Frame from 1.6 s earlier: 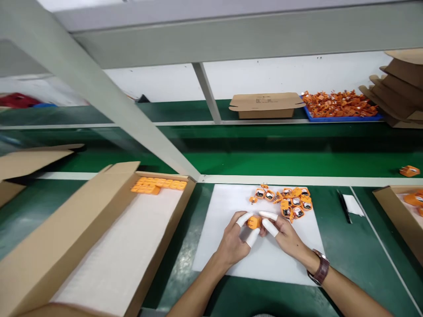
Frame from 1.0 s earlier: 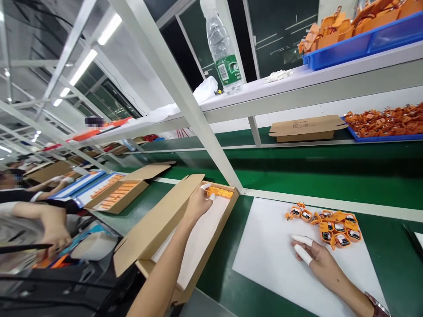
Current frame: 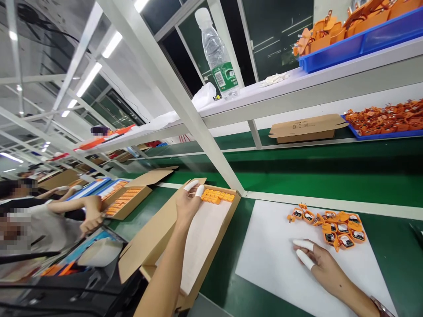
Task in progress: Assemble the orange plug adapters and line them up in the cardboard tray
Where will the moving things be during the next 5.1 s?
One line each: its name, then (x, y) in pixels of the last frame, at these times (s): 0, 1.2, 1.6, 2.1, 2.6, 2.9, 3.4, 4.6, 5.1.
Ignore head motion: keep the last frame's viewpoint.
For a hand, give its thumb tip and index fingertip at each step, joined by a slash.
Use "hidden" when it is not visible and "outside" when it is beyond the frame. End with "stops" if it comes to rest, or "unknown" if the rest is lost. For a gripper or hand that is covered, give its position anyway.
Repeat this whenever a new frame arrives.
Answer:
orange plug adapter: (298, 213) (280, 226) (283, 225) (285, 231) (288, 229) (290, 228) (287, 226) (288, 239) (291, 238)
orange plug adapter: outside outside (411, 199) (343, 193) (324, 190) (311, 204) (312, 206) (317, 208) (316, 210)
left hand: (202, 187)/(198, 182) (287, 229)/(283, 218) (288, 231)/(286, 216) (287, 234)/(290, 223) (285, 234)/(293, 222) (282, 233)/(294, 223) (283, 232)/(293, 222) (286, 239)/(296, 229) (296, 247)/(299, 233)
right hand: (297, 251)/(292, 244) (311, 246)/(301, 236) (397, 196)/(399, 187) (357, 191)/(350, 185) (322, 196)/(320, 190) (314, 211)/(311, 202) (312, 207)/(316, 209) (325, 206)/(321, 208) (304, 245)/(297, 238)

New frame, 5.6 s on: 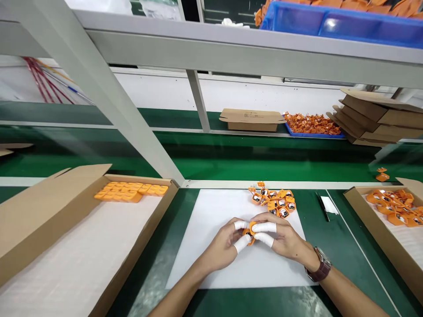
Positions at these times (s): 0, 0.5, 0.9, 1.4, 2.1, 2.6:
left hand: (253, 238)/(255, 236) (248, 227)/(247, 220) (251, 231)/(254, 219) (251, 234)/(254, 222) (252, 234)/(254, 225) (252, 237)/(252, 220)
right hand: (258, 238)/(251, 232) (256, 236)/(251, 224) (254, 237)/(247, 226) (251, 234)/(246, 222) (252, 233)/(246, 223) (256, 226)/(250, 217)

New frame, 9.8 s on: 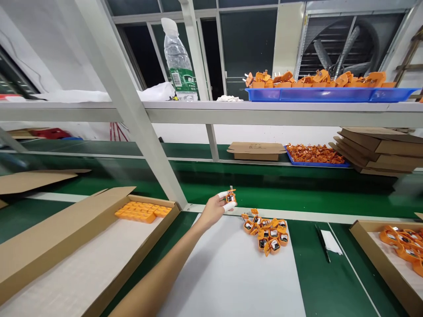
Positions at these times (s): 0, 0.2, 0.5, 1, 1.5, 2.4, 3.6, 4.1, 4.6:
orange plug adapter: (229, 197) (239, 247) (240, 270) (238, 268) (242, 265) (239, 265) (244, 268) (235, 263) (228, 254)
left hand: (237, 202)/(235, 195) (241, 257)/(247, 238) (228, 274)/(242, 268) (242, 279)/(247, 260) (241, 270)/(247, 263) (243, 276)/(248, 261) (244, 279)/(250, 266) (234, 267)/(240, 257) (223, 248)/(227, 242)

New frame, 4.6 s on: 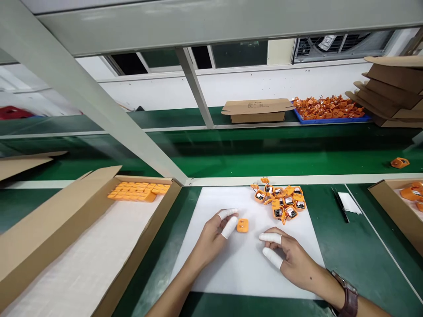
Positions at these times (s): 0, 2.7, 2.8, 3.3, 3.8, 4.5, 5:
orange plug adapter: (260, 195) (248, 196) (248, 211) (256, 241) (251, 240) (257, 240) (260, 239)
left hand: (236, 221)/(239, 213) (257, 205)/(254, 193) (255, 223)/(255, 204) (256, 242)/(262, 236) (254, 237)/(255, 230) (258, 248)/(261, 232) (262, 248)/(268, 236)
right hand: (267, 249)/(258, 240) outside (287, 306)/(268, 278) (267, 247)/(259, 236) (264, 251)/(251, 244) (265, 249)/(259, 230) (264, 245)/(257, 234)

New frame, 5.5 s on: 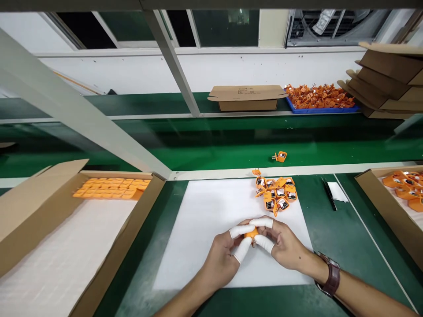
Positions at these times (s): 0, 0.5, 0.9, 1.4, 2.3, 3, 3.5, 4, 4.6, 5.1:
orange plug adapter: (252, 233) (246, 238) (251, 246) (245, 242) (232, 221) (137, 190) (132, 194) (128, 195) (135, 185) hidden
orange plug adapter: (281, 157) (281, 157) (261, 155) (246, 199) (249, 197) stops
left hand: (253, 239)/(259, 227) (249, 240)/(252, 233) (254, 249)/(257, 240) (245, 247)/(253, 237) (225, 216)/(223, 206) (161, 203)/(153, 183) (129, 206)/(137, 191) (133, 202)/(129, 182) (142, 187)/(133, 170) (158, 184)/(152, 168)
right hand: (254, 239)/(247, 228) (279, 179)/(270, 168) (261, 157)/(259, 151) (247, 202)/(244, 203) (251, 245)/(243, 246) (255, 242)/(242, 245) (265, 240)/(243, 241) unknown

